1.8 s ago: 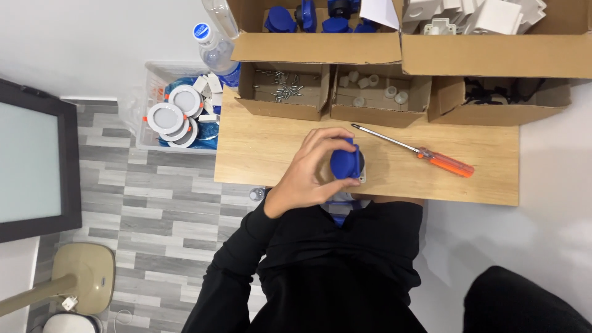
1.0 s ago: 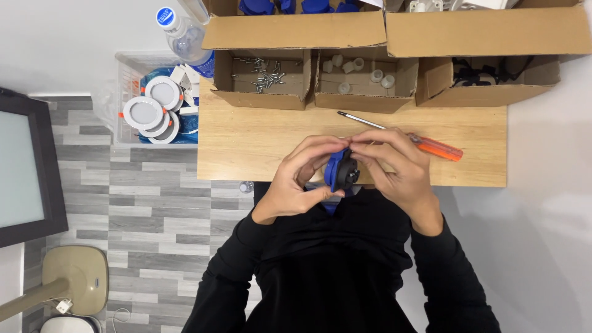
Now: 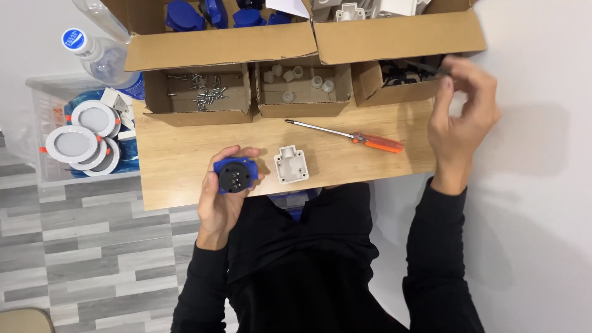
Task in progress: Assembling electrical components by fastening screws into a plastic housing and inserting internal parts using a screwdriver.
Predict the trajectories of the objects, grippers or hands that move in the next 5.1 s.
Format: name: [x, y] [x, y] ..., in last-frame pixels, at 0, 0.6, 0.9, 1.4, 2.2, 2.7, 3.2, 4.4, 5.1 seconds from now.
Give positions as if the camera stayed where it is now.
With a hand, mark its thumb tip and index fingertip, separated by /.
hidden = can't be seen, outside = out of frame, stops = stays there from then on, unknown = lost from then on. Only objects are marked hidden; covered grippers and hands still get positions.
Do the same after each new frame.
blue and black lidded socket: [235, 175] [233, 182] [244, 173] [261, 164] [272, 176] [268, 176] [266, 177] [270, 180] [256, 177]
orange screwdriver handle: [379, 142] [386, 147] [393, 175] hidden hidden [327, 260] hidden [327, 257] [325, 263]
metal screwdriver shaft: [319, 129] [306, 128] [320, 136] [293, 188] [287, 195] [293, 197] [283, 199] [289, 201] [276, 198]
left hand: [212, 173]/[238, 151] [210, 178]/[241, 161] [223, 168]/[251, 151] [237, 149]/[271, 139] [246, 161]/[278, 151] [243, 164]/[271, 152] [242, 166]/[271, 153] [254, 173]/[277, 157] [225, 175]/[261, 155]
right hand: [450, 80]/[455, 74] [332, 140]/[332, 132] [351, 148]/[344, 143] [316, 212]/[306, 192] [310, 220]/[297, 201] [317, 218]/[302, 199] [307, 219]/[295, 203] [309, 221]/[294, 202] [296, 215]/[283, 203]

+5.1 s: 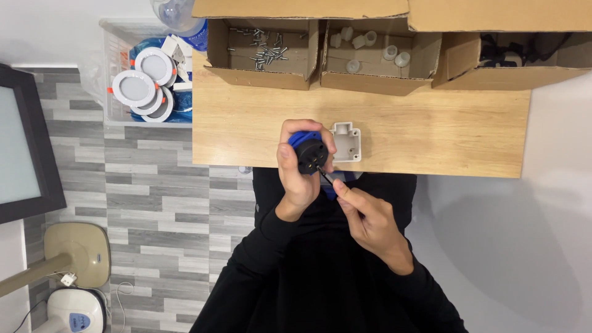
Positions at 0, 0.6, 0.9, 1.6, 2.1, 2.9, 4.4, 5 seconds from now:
blue and black lidded socket: [309, 153] [323, 161] [310, 163] [267, 167] [261, 167] [264, 167] [334, 198] [338, 202]
orange screwdriver handle: [368, 256] [366, 260] [401, 229] [479, 162] [470, 142] [461, 135] stops
metal screwdriver shaft: [327, 179] [331, 191] [322, 190] [390, 123] [385, 121] [391, 116] stops
left hand: [279, 145]/[317, 129] [301, 149]/[331, 139] [282, 152]/[315, 138] [247, 178]/[270, 132] [247, 187]/[260, 141] [233, 163]/[282, 142] [317, 187]/[349, 176] [332, 196]/[350, 171]
right hand: [341, 199]/[330, 184] [346, 215]/[331, 195] [342, 212]/[326, 192] [411, 133]/[404, 126] [398, 126]/[395, 118] [319, 214]/[326, 209] [342, 222]/[359, 193] [339, 214]/[347, 194]

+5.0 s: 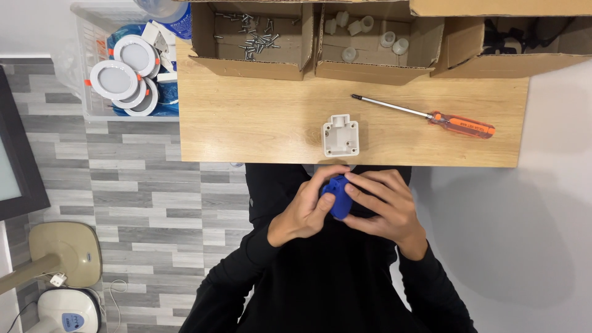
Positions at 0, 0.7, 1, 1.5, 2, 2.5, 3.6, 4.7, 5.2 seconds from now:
orange screwdriver handle: [463, 125] [463, 125] [463, 125] [463, 125] [463, 125] [463, 125] [463, 125] [463, 125] [486, 147]
left hand: [330, 192]/[349, 165] [323, 184]/[356, 165] [316, 185]/[347, 171] [325, 201]/[350, 166] [341, 217]/[345, 175] [348, 214]/[347, 178] [340, 207]/[344, 187] unknown
right hand: [337, 209]/[345, 189] [377, 181]/[365, 203] [355, 210]/[345, 186] [331, 212]/[338, 197] [353, 210]/[348, 180] [366, 193]/[348, 183] [343, 214]/[350, 180] [411, 141]/[418, 130] [425, 122]/[417, 114]

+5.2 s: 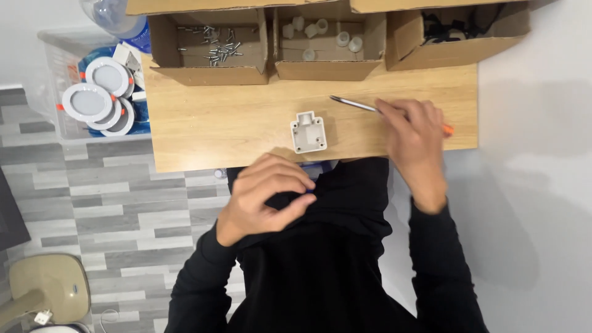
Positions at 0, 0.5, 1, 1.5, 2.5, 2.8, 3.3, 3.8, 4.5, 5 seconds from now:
white plastic housing: [308, 133] [308, 133] [308, 133] [313, 151] [319, 155] stops
orange screwdriver handle: [444, 130] [343, 225] [268, 156] [284, 155] [287, 158] stops
metal screwdriver shaft: [361, 105] [423, 207] [444, 174] [402, 170] [362, 178] [360, 176] [360, 179] [356, 180] stops
left hand: [316, 195]/[307, 193] [356, 228]/[354, 213] [298, 159]/[280, 147] [324, 165]/[287, 149] [323, 161]/[292, 153] [323, 161]/[293, 154] [324, 161]/[295, 154] stops
right hand: [386, 112]/[377, 105] [380, 211]/[371, 222] [438, 168]/[430, 170] [368, 165]/[380, 161] [325, 160]/[332, 160] stops

